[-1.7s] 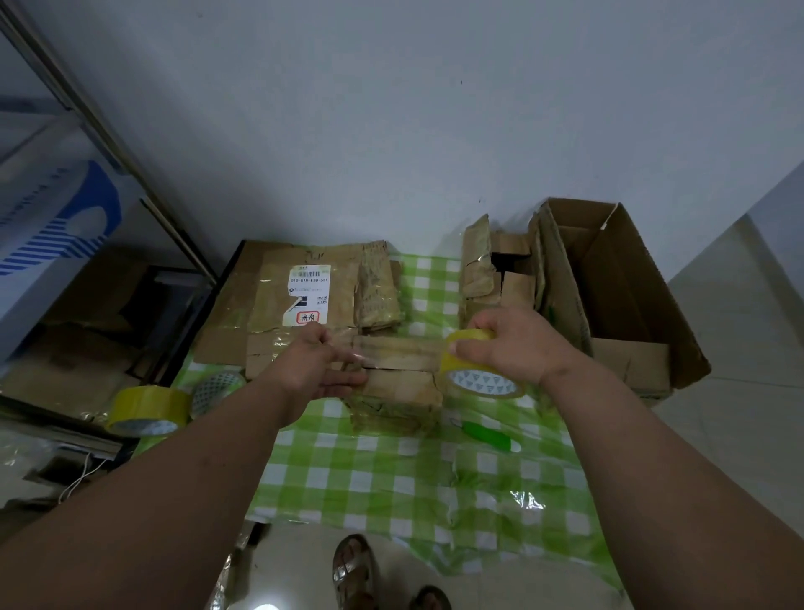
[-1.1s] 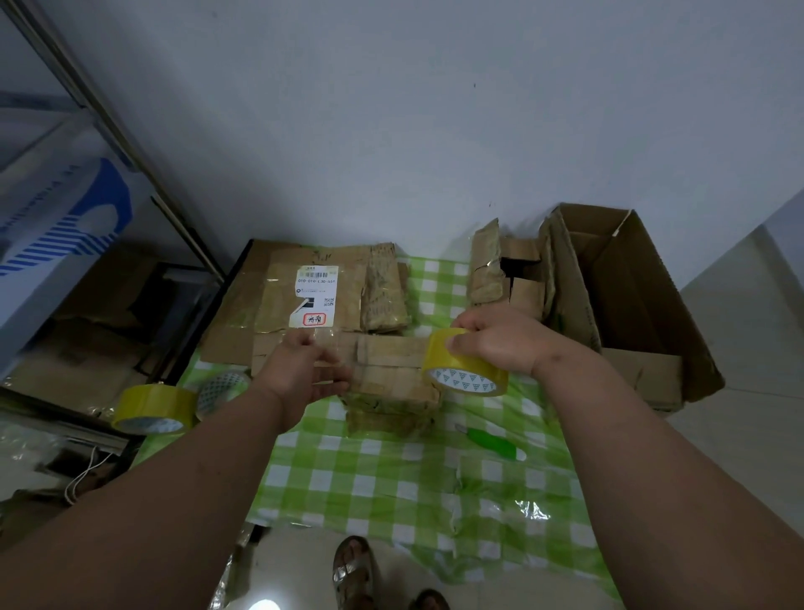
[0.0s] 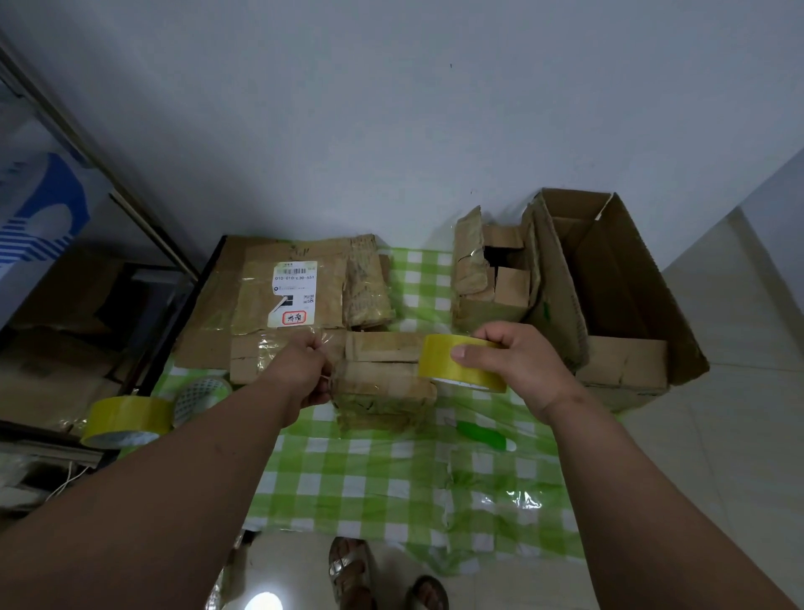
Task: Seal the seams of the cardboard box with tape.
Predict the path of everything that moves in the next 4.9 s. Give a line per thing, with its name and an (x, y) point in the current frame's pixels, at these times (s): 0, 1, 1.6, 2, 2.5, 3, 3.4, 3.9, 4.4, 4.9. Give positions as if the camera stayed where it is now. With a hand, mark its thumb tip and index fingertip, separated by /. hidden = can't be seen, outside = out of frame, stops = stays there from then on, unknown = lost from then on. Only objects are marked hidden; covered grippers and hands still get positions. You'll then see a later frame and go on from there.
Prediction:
yellow packing tape roll: (462, 362) (462, 362) (462, 364) (470, 371) (486, 370) (483, 372) (482, 379) (479, 381) (471, 386) (469, 402)
small closed cardboard box: (384, 374) (384, 374) (395, 378) (395, 375) (393, 371) (403, 373) (407, 377) (403, 373) (397, 375) (394, 382)
left hand: (319, 356)/(328, 352) (359, 344)/(353, 358) (406, 415)/(372, 311) (406, 414)/(376, 329) (400, 415)/(368, 331) (414, 410)/(404, 311) (432, 410)/(434, 330) (436, 403)/(425, 315) (391, 344)/(346, 304) (361, 351)/(369, 354)
right hand: (448, 352)/(462, 358) (445, 347)/(466, 352) (466, 337)/(494, 361) (472, 338)/(495, 359) (484, 340)/(492, 358) (476, 342)/(483, 360) (483, 353)/(494, 370) (484, 351)/(490, 370) (474, 356)/(481, 374) (414, 367)/(449, 373)

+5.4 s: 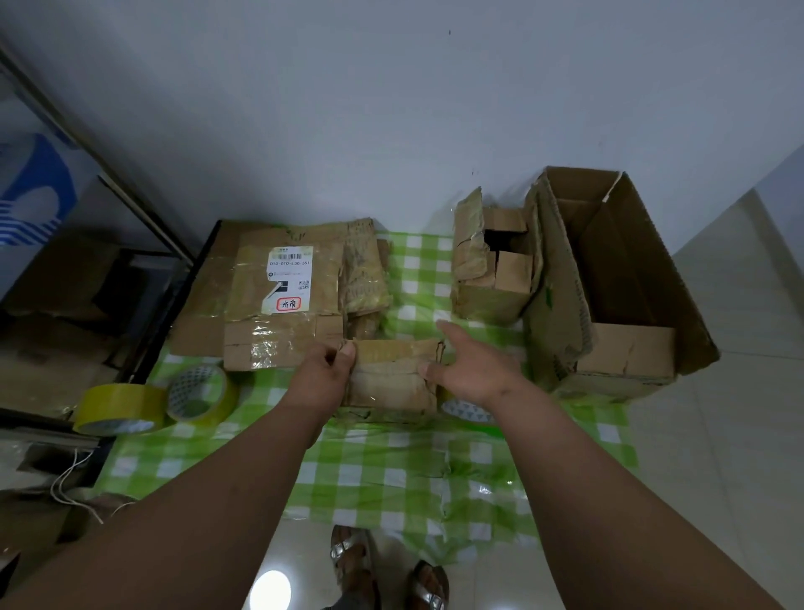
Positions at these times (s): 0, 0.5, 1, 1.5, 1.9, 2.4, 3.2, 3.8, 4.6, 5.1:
yellow packing tape roll: (465, 407) (483, 451) (446, 475) (444, 476) (440, 474) (433, 485) (435, 477) (442, 471) (444, 473) (448, 474)
small closed cardboard box: (391, 379) (406, 392) (416, 375) (415, 374) (414, 374) (410, 373) (420, 371) stops
green utility knife: (484, 423) (484, 423) (484, 423) (484, 423) (484, 423) (484, 423) (484, 423) (477, 420) (513, 421) (478, 436)
left hand: (350, 340)/(345, 357) (365, 341)/(365, 336) (419, 400)/(403, 360) (411, 423)/(424, 370) (402, 417)/(417, 369) (391, 403)/(406, 360) (416, 433)/(413, 358) (413, 431)/(407, 356) (421, 438)/(410, 356) (429, 438)/(411, 355)
right hand: (419, 359)/(441, 324) (453, 383)/(463, 394) (452, 392)/(459, 405) (429, 460)/(449, 402) (430, 463)/(437, 448) (428, 474)/(428, 476) (457, 515)/(441, 500) (490, 428)/(484, 428) (511, 440)/(523, 434) (481, 436)/(488, 447)

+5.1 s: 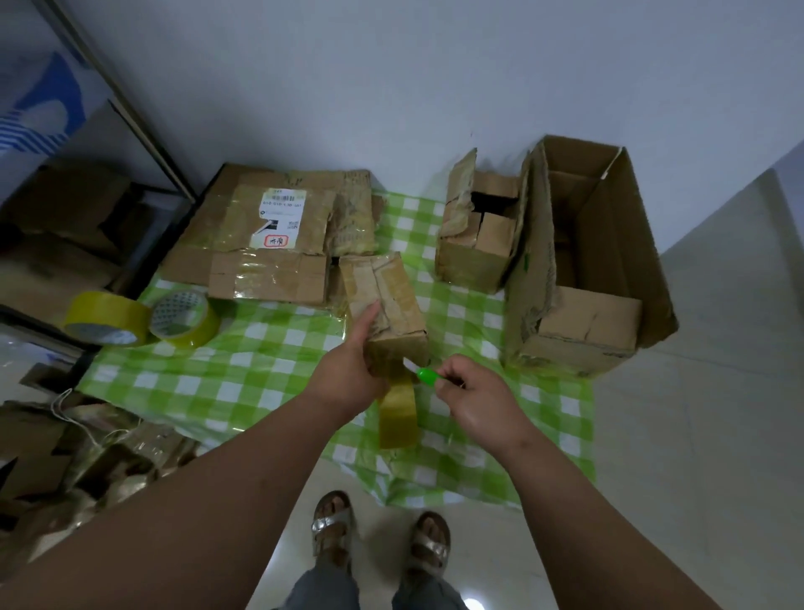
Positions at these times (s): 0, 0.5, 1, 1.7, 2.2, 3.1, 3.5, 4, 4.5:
yellow packing tape roll: (398, 413) (396, 418) (399, 416) (394, 410) (394, 413) (392, 408) (397, 404) (409, 413) (458, 369)
green utility knife: (428, 376) (418, 379) (409, 370) (459, 384) hidden hidden (465, 400) stops
left hand: (385, 377)/(379, 297) (382, 377)/(374, 295) (380, 373)/(375, 295) (375, 383)/(373, 297) (377, 381)/(373, 297) (374, 373)/(353, 289) (375, 384)/(368, 328) (378, 374)/(374, 384) (370, 330)/(367, 343)
right hand: (434, 379)/(436, 388) (411, 384)/(411, 376) (401, 368)/(400, 360) (455, 388)/(456, 372) (389, 339)/(415, 289) (424, 363)/(433, 356) (391, 407)/(387, 405) (405, 399)/(429, 414) (455, 361)/(474, 362)

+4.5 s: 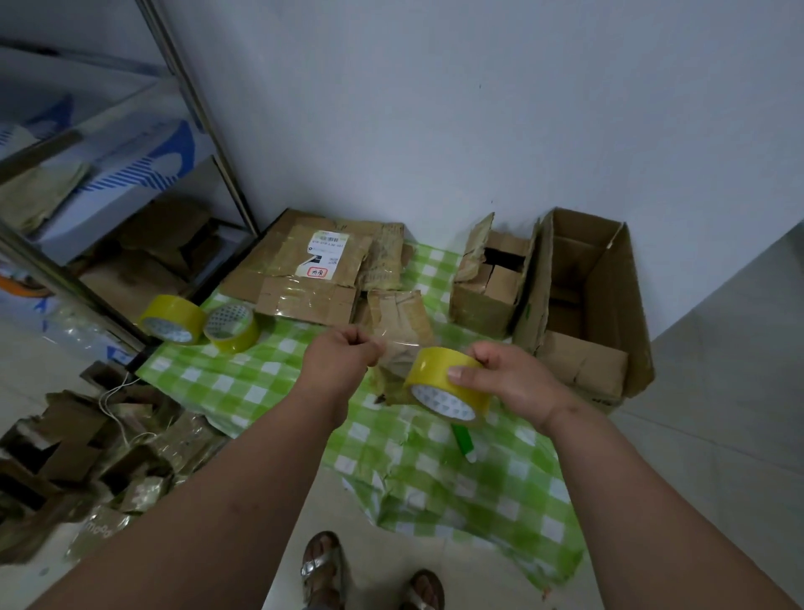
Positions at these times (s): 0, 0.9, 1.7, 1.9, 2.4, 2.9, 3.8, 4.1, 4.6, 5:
yellow packing tape roll: (447, 384) (473, 340) (471, 352) (466, 360) (459, 378) (450, 385) hidden hidden hidden (426, 406)
small closed cardboard box: (401, 337) (401, 337) (401, 337) (401, 337) (401, 337) (401, 337) (391, 334) (389, 338) stops
left hand: (380, 344)/(376, 353) (340, 341)/(338, 349) (350, 353)/(351, 363) (353, 360)/(352, 373) (374, 366)/(371, 387) (353, 370)/(366, 363) (372, 372)/(357, 366) (366, 383)/(357, 378) (350, 376)/(360, 370) (362, 358)/(351, 359)
right hand: (442, 370)/(461, 378) (475, 306)/(475, 320) (465, 321)/(476, 337) (461, 325)/(466, 334) (466, 352)/(440, 358) (427, 369)/(427, 363) (405, 378)/(434, 374) (403, 387)/(429, 385) (406, 378)/(422, 384) (394, 380)/(410, 385)

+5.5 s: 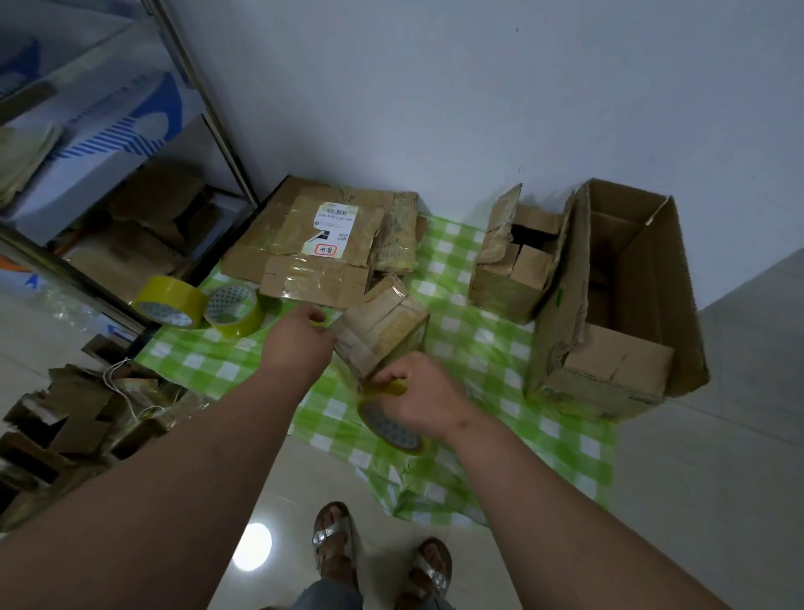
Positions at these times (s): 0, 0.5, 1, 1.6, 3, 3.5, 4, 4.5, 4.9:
yellow packing tape roll: (394, 419) (377, 428) (366, 424) (364, 417) stops
small closed cardboard box: (379, 331) (369, 335) (363, 338) (361, 326) stops
green utility knife: (482, 425) (482, 425) (482, 425) (482, 425) (469, 391) (469, 417) (412, 372) (364, 381) (363, 380)
left hand: (331, 333)/(329, 324) (363, 396)/(325, 332) (349, 384)/(319, 320) (345, 366)/(327, 317) (326, 382)/(318, 337) (342, 392)/(311, 338) (341, 396)/(313, 341) (342, 383)/(313, 338) (339, 385)/(314, 337)
right hand: (369, 398)/(364, 386) (349, 409)/(366, 387) (366, 418)/(367, 420) (373, 420)/(365, 422) (458, 410)/(457, 399) (481, 432)/(483, 426) (426, 378)/(409, 369) (371, 378)/(360, 361) (369, 372)/(364, 367)

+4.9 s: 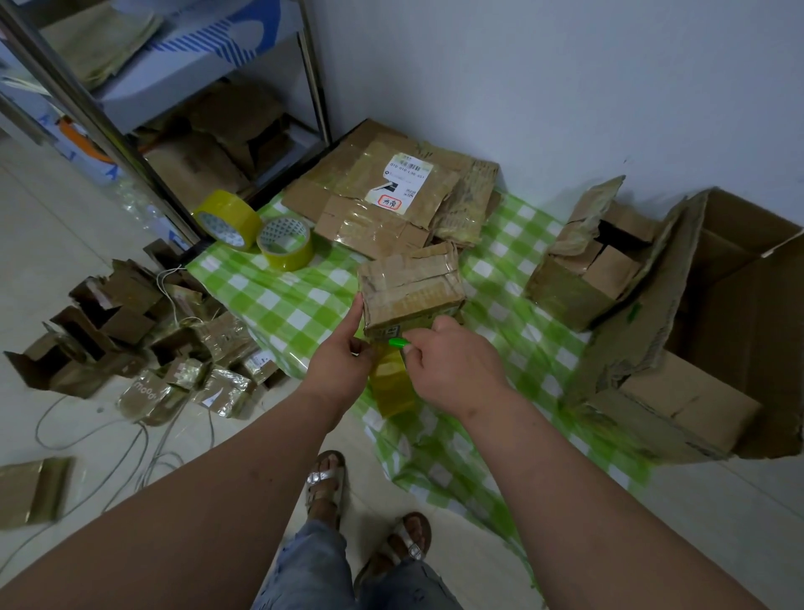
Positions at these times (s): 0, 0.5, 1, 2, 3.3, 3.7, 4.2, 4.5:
yellow packing tape roll: (392, 381) (392, 380) (393, 381) (388, 379) (357, 361) (359, 353) (352, 336) (348, 337)
small closed cardboard box: (412, 291) (414, 288) (414, 288) (412, 285) (407, 277) (435, 287) (407, 290) (411, 300)
green utility knife: (401, 343) (408, 337) (462, 378) hidden (468, 379) hidden hidden hidden
left hand: (372, 342)/(359, 288) (372, 345)/(361, 285) (379, 335)/(363, 281) (372, 322)/(363, 281) (339, 318)/(332, 286) (356, 325)/(361, 317) (358, 300)/(351, 312) (352, 278)/(344, 290)
right hand: (407, 337)/(403, 331) (415, 333)/(416, 332) (478, 400)/(474, 364) (409, 318)/(432, 279) (420, 316)/(458, 250) (404, 317)/(482, 304) (432, 313)/(471, 310) (422, 330)/(436, 344)

